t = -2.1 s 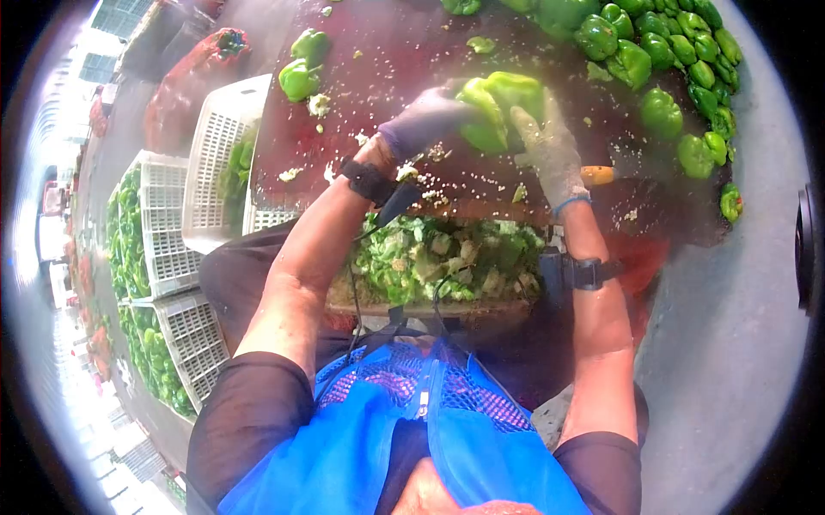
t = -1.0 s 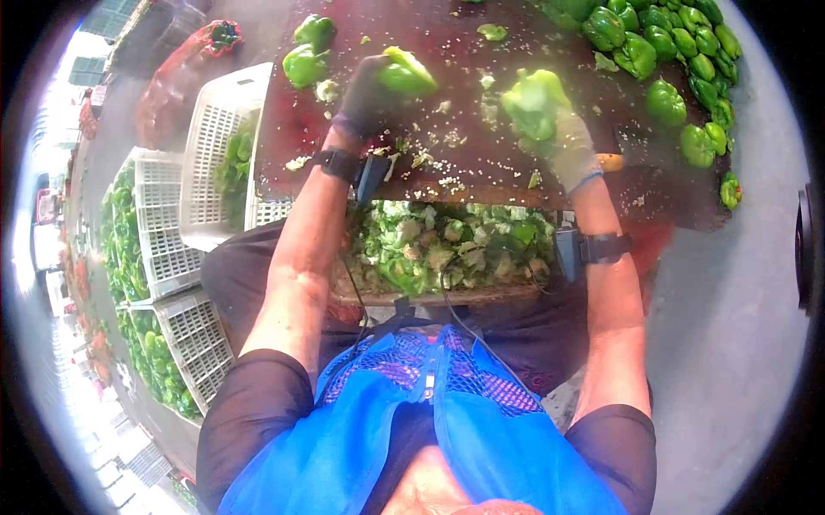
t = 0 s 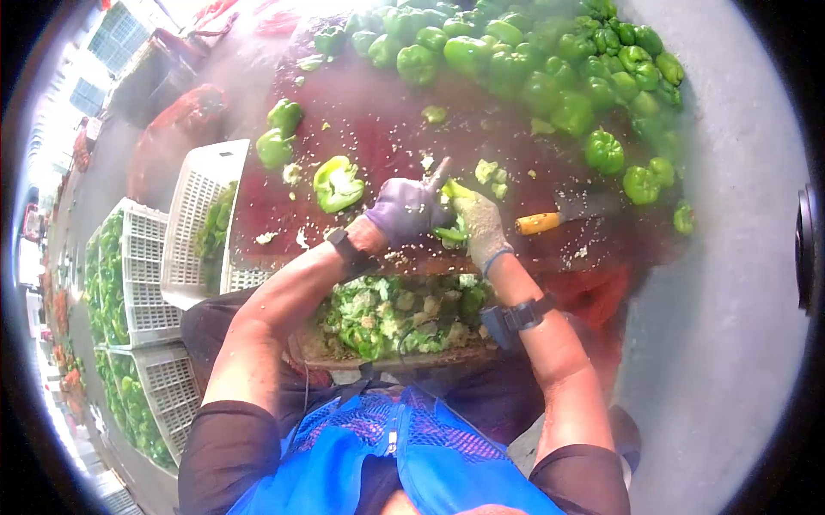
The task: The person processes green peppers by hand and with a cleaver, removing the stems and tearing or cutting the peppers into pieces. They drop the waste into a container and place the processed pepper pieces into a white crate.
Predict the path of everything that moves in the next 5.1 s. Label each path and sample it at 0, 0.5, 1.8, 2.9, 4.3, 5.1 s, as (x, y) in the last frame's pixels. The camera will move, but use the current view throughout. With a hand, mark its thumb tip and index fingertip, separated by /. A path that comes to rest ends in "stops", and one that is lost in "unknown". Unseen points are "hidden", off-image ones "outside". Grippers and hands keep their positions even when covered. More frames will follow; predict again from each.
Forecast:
green bell pepper: (454, 214) (464, 199) (460, 178) (441, 194) (196, 208) hidden
green pepper half: (338, 184) (338, 184) (369, 184) hidden hidden hidden
green bell pepper: (285, 116) (285, 116) (285, 116) (285, 116) (285, 116) (348, 150)
left hand: (444, 209)/(449, 160) (423, 186)/(428, 166) (358, 189)/(351, 178) (403, 221)/(413, 215) (178, 220)/(194, 202) (304, 115)/(301, 110)
right hand: (452, 193)/(445, 183) (468, 184)/(461, 181) (461, 179)/(456, 163) (442, 196)/(437, 183) (185, 215)/(180, 191) (343, 180)/(347, 166)

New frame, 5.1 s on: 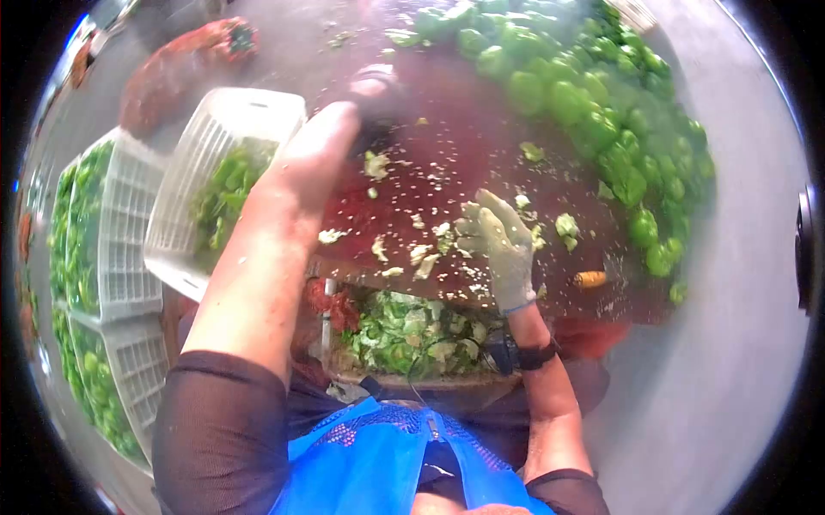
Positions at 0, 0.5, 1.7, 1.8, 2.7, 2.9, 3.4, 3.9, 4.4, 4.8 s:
green bell pepper: (441, 156) (485, 205) (507, 246) (503, 249) (521, 257) (519, 257) (538, 260) (533, 257) (567, 260) (573, 252)
left hand: (395, 97)/(388, 89) (490, 230)/(499, 190) (536, 248)/(538, 254) (528, 248)/(534, 257) (517, 273)/(522, 245) (521, 270)/(511, 235) (534, 279)/(534, 265) (513, 284)/(516, 249) (504, 258)/(489, 243) (437, 139)/(395, 114)
right hand: (486, 213)/(482, 194) (486, 239)/(498, 201) (557, 281)/(570, 256) (555, 287)/(569, 261) (555, 280)/(554, 249) (552, 278)/(555, 247) (563, 274)/(562, 245) (562, 270)/(553, 241) (583, 262)/(581, 234) (588, 257)/(577, 237)

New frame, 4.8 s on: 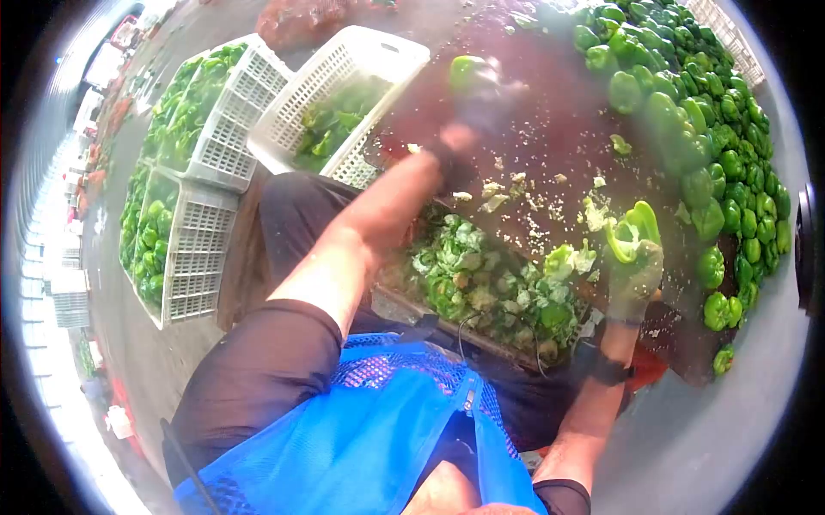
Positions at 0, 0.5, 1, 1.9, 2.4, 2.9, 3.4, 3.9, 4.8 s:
green bell pepper: (632, 233) (620, 226) (326, 72) hidden hidden hidden hidden hidden hidden
green bell pepper: (468, 73) (481, 83) (501, 112) (547, 197) (574, 202) (578, 201) (582, 204) (585, 227) (591, 234)
green pepper half: hidden hidden hidden hidden (533, 170) (511, 171) hidden hidden hidden
left hand: (528, 88)/(498, 65) (489, 74)/(488, 72) (495, 98)/(506, 98) (551, 189)/(559, 171) (534, 188)/(561, 174) (522, 164)/(542, 158) (388, 73)/(390, 55) (573, 237)/(596, 187) (584, 236)/(573, 220)
right hand: (645, 243)/(640, 224) (631, 235)/(626, 218) (471, 43)/(478, 8) (558, 189)/(556, 176) (595, 204)/(574, 195) (593, 201)/(570, 191) (605, 207)/(572, 195) (600, 229)/(585, 217) (598, 241)/(593, 222)

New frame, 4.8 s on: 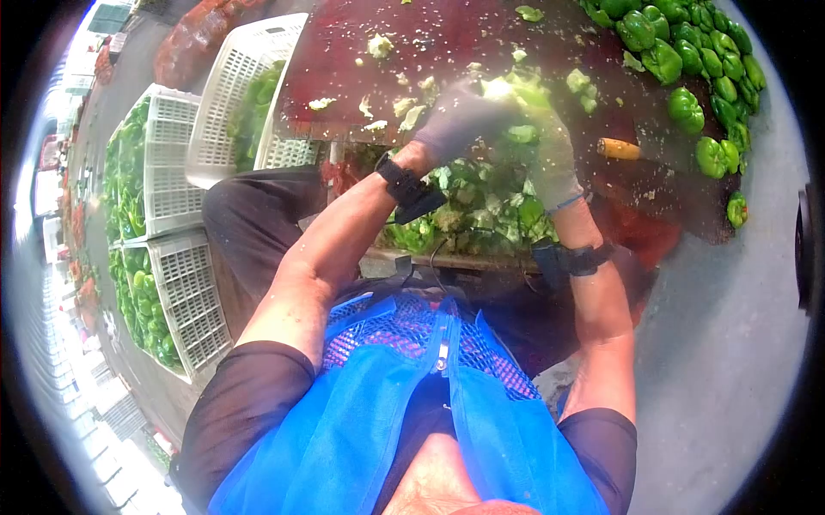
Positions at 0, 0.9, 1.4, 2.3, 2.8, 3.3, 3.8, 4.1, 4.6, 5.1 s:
green bell pepper: (521, 106) (527, 119) (528, 108) (534, 109) (533, 100) (516, 103) (264, 54) hidden hidden hidden
left hand: (511, 109)/(498, 100) (396, 56)/(461, 67) (509, 115)/(513, 93) (507, 189)/(513, 184) (511, 126)/(510, 128) (510, 115)/(523, 92) (273, 62)/(271, 58) (301, 78)/(281, 70) (390, 43)/(376, 29) (534, 34)/(527, 21)
right hand: (529, 108)/(518, 93) (534, 119)/(520, 102) (551, 96)/(535, 80) (556, 102)/(541, 89) (541, 101)/(537, 83) (527, 105)/(521, 72) (593, 96)/(587, 79) (626, 94)/(614, 83) (636, 96)/(620, 82) (691, 122)/(678, 105)

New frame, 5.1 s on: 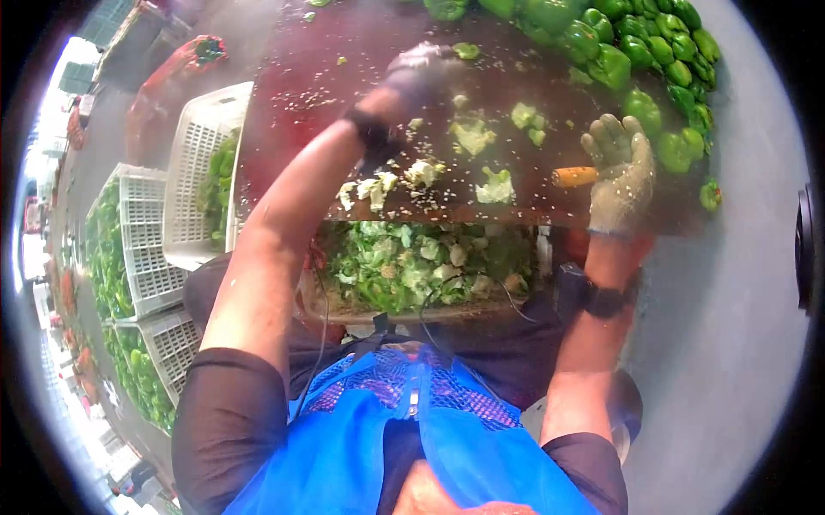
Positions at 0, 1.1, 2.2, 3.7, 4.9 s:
green bell pepper: (610, 67) (614, 71) (498, 123) (478, 137) (468, 135)
left hand: (469, 79)/(461, 64) (615, 69)/(642, 67) (488, 127)/(480, 105) (438, 134)/(434, 127) (440, 139)/(440, 147)
right hand: (643, 139)/(628, 121) (650, 152)/(634, 134) (510, 137)/(523, 106) (483, 126)/(466, 110) (427, 143)/(435, 114)

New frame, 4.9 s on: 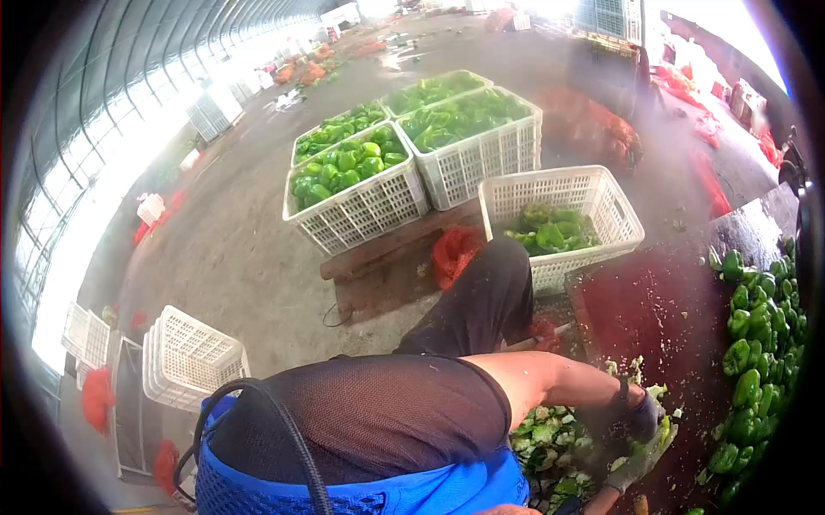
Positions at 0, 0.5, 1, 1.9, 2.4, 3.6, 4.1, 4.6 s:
green bell pepper: (661, 431) (657, 415) (657, 421) (654, 427) (663, 420) (682, 345) (600, 202) (570, 183)
left hand: (656, 417)/(647, 417) (658, 415)/(644, 419) (650, 421)/(632, 423) (651, 410)/(654, 393) (640, 405)/(651, 400) (674, 327)/(679, 321) (571, 208)/(589, 193) (548, 199)/(563, 184)
right hand: (662, 414)/(676, 407) (665, 399)/(677, 392) (670, 423)/(680, 413) (659, 430)/(673, 427) (665, 428)/(681, 421) (677, 372)/(692, 356) (610, 220)/(606, 209) (587, 197)/(585, 195)

